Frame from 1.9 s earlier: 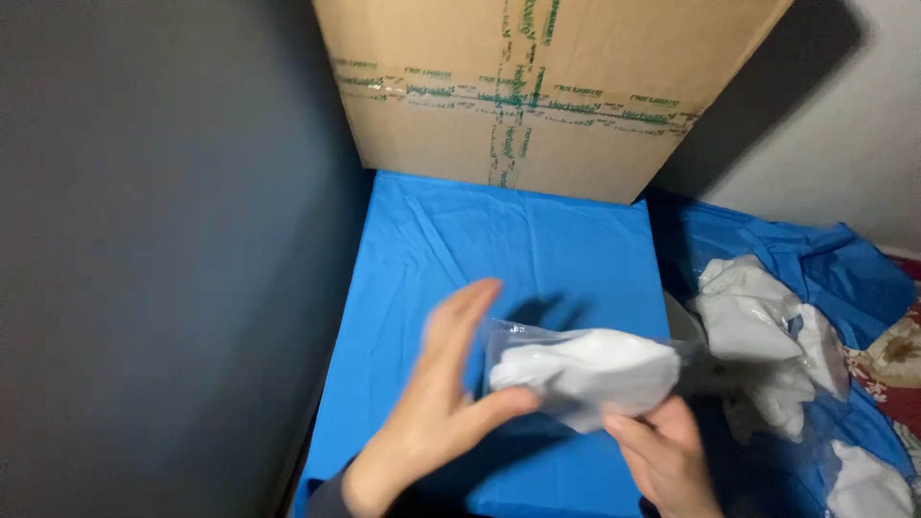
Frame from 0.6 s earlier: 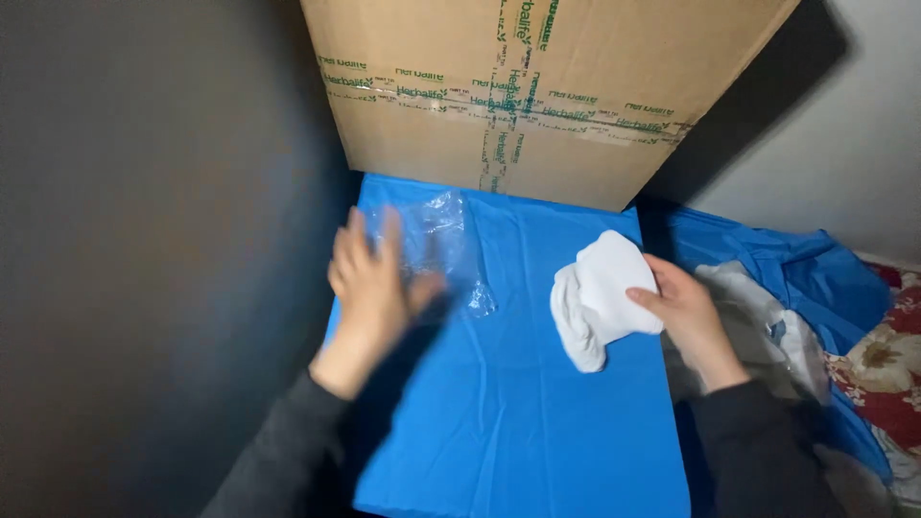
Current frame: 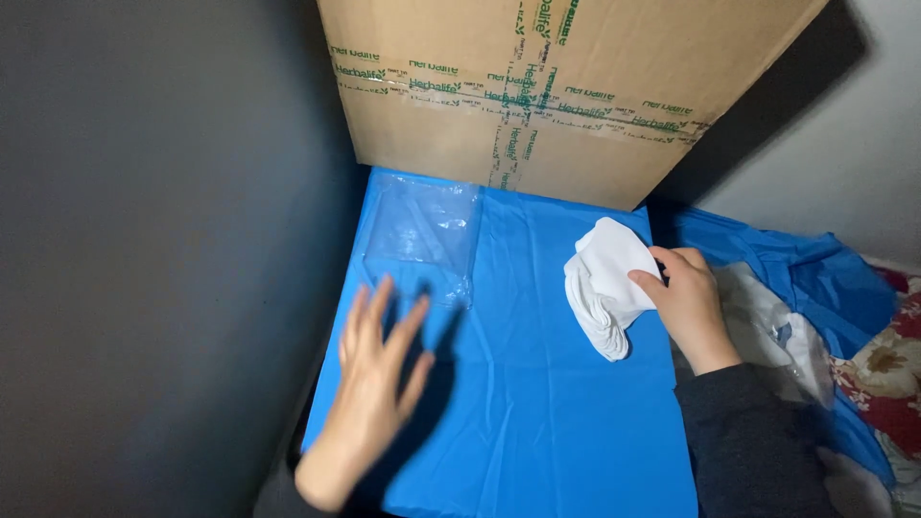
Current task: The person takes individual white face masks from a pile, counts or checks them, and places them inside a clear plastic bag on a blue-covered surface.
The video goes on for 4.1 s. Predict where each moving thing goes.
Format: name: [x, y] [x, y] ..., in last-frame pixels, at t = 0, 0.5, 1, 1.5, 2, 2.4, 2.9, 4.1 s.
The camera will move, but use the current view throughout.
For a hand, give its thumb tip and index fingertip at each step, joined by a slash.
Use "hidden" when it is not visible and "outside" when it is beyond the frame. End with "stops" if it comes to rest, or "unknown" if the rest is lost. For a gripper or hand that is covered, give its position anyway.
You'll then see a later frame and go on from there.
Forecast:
white face mask: hidden [624, 268] [618, 276] [614, 277] [520, 363] [509, 362] stops
left hand: [424, 356]/[425, 301] [443, 388]/[448, 356] [468, 389]/[470, 354] [474, 394]/[470, 354] [449, 379]/[449, 347] [436, 374]/[439, 357] [449, 385]/[438, 356] [448, 384]/[440, 356]
right hand: [636, 275]/[654, 252] [674, 280]/[674, 275] [660, 274]/[662, 265] [667, 293]/[665, 289] [566, 372]/[564, 337] [565, 372]/[533, 354] [638, 298]/[649, 262] [632, 287]/[649, 265]

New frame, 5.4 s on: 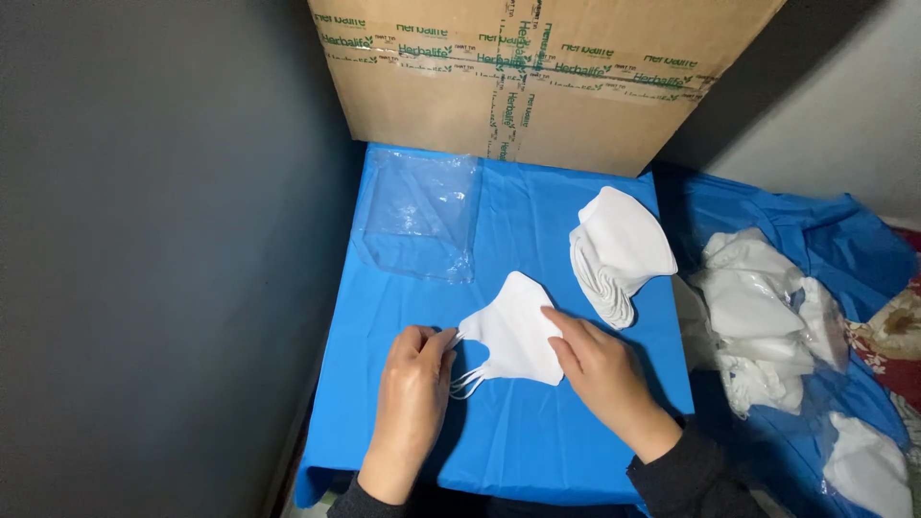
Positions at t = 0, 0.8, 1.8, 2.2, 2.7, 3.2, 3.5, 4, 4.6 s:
white face mask: hidden [626, 232] [534, 323] [517, 331] stops
left hand: [449, 349]/[451, 326] [454, 351]/[439, 313] [476, 362]/[430, 294] [450, 348]/[450, 319] stops
right hand: [553, 342]/[545, 311] [641, 251]/[670, 214] [587, 342]/[587, 291] [559, 339]/[555, 302] [557, 342]/[548, 318] [648, 251]/[675, 212] [644, 254]/[665, 217] [642, 257]/[660, 217] [642, 258]/[656, 217]

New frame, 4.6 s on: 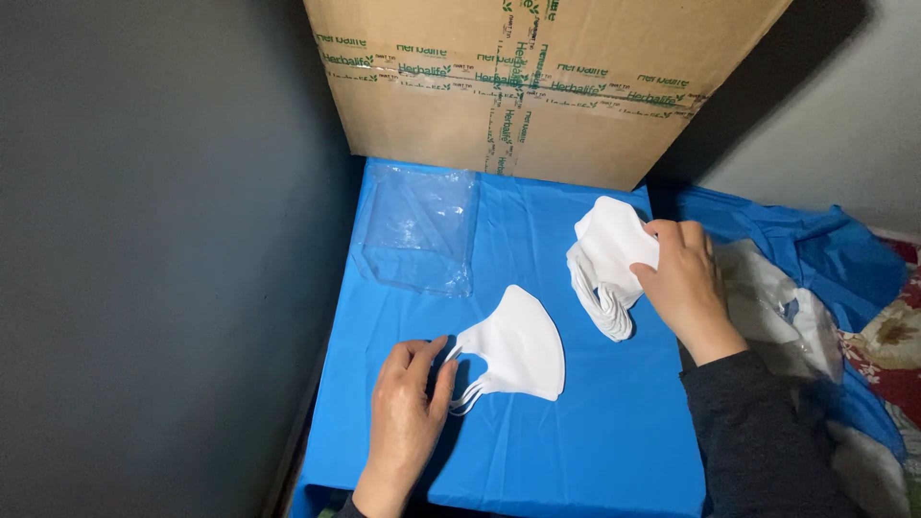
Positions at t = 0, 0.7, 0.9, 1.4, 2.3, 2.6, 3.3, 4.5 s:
white face mask: [617, 245] [546, 328] [524, 334] [513, 345] [516, 345] [516, 345] [516, 345] hidden
white face mask: hidden hidden hidden hidden hidden [619, 247] [592, 269] [514, 344]
left hand: [452, 364]/[443, 335] [488, 364]/[456, 303] [459, 362]/[457, 325] [449, 364]/[450, 338] [458, 363]/[445, 333] [456, 363]/[444, 334] [470, 362]/[441, 310] [451, 370]/[450, 334]
right hand: [637, 271]/[650, 230] [600, 355]/[599, 293] [571, 354]/[567, 305] [556, 363]/[547, 329] [635, 266]/[662, 229] [632, 270]/[661, 229] [651, 296]/[645, 281] [558, 357]/[549, 327]

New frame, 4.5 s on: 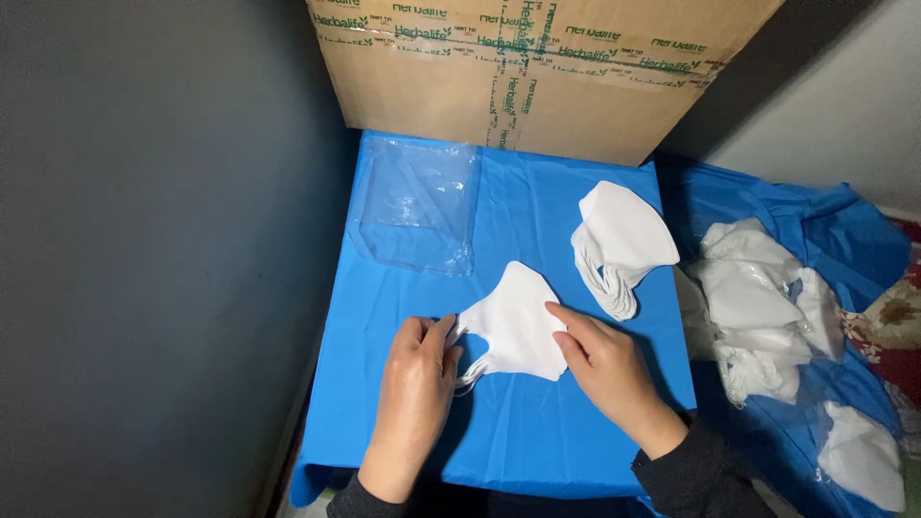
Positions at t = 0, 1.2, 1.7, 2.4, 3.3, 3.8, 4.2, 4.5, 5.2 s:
white face mask: hidden [626, 225] [624, 225] [628, 221] [520, 321] stops
right hand: [560, 337]/[551, 306] [645, 247]/[670, 214] [643, 248]/[668, 215] [676, 234]/[681, 228] [564, 338]/[558, 303] [560, 339]/[545, 316] [613, 298]/[605, 274] [637, 242]/[672, 193] [662, 231]/[661, 224]

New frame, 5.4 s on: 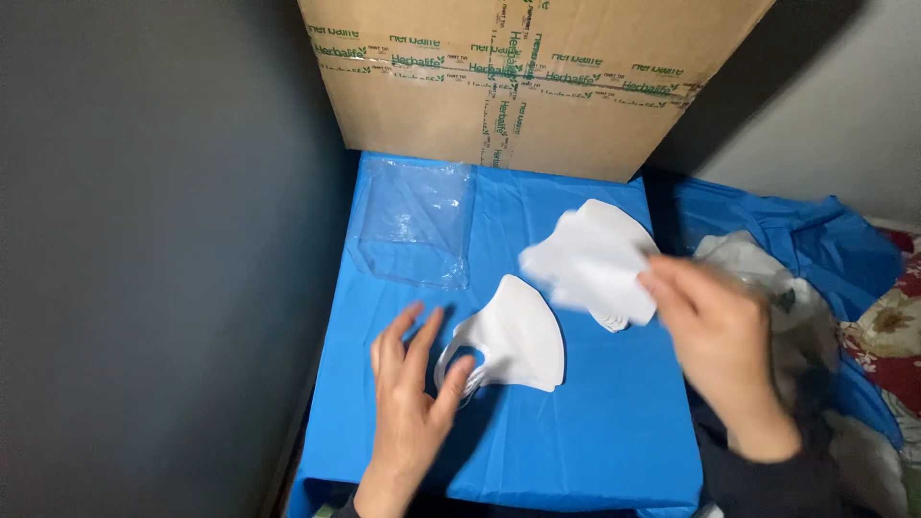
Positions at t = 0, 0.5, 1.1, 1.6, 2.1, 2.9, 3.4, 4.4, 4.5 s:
white face mask: [587, 265] [523, 326] [513, 334] [516, 341] [516, 341] [516, 341] [516, 341] hidden hidden
white face mask: hidden hidden hidden hidden hidden [610, 241] [565, 293] [512, 334] [511, 335]
left hand: [469, 363]/[442, 313] [456, 352]/[452, 314] [454, 365]/[451, 330] [459, 363]/[447, 329] [462, 360]/[442, 326] [461, 359]/[440, 325] [486, 369]/[434, 289] [447, 367]/[451, 331] [447, 366]/[451, 332]
right hand: [645, 288]/[642, 261] [570, 340]/[571, 292] [557, 345]/[550, 316] [570, 341]/[565, 307] [630, 254]/[669, 208] [648, 244]/[650, 237] [628, 317]/[627, 281] [558, 346]/[552, 309] [556, 348]/[547, 315]

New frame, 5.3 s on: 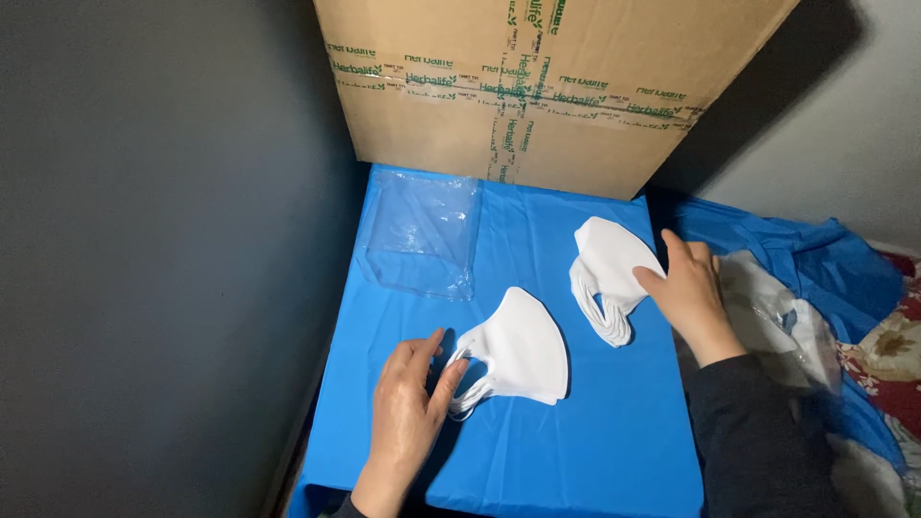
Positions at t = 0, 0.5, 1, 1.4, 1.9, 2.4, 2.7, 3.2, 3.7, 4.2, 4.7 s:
white face mask: hidden [614, 257] [566, 300] [532, 334] [523, 341] [516, 346] [520, 346] [520, 346] [520, 346] hidden hidden
white face mask: hidden hidden hidden hidden hidden hidden hidden hidden [611, 257] [540, 321] [523, 339]
left hand: [462, 365]/[441, 329] [460, 365]/[439, 329] [489, 377]/[444, 299] [462, 360]/[462, 325] [457, 362]/[461, 333] [450, 372]/[456, 340] [466, 363]/[448, 327] [461, 361]/[450, 329] [459, 363]/[449, 331] [478, 369]/[440, 302] [457, 363]/[461, 332]
right hand: [640, 271]/[666, 232] [646, 265]/[652, 251] [621, 320]/[614, 303] [582, 350]/[582, 304] [567, 351]/[558, 318] [560, 357]/[548, 328] [605, 313]/[605, 280] [625, 279]/[652, 242] [642, 268]/[648, 254] [597, 339]/[593, 299] [566, 348]/[562, 311]

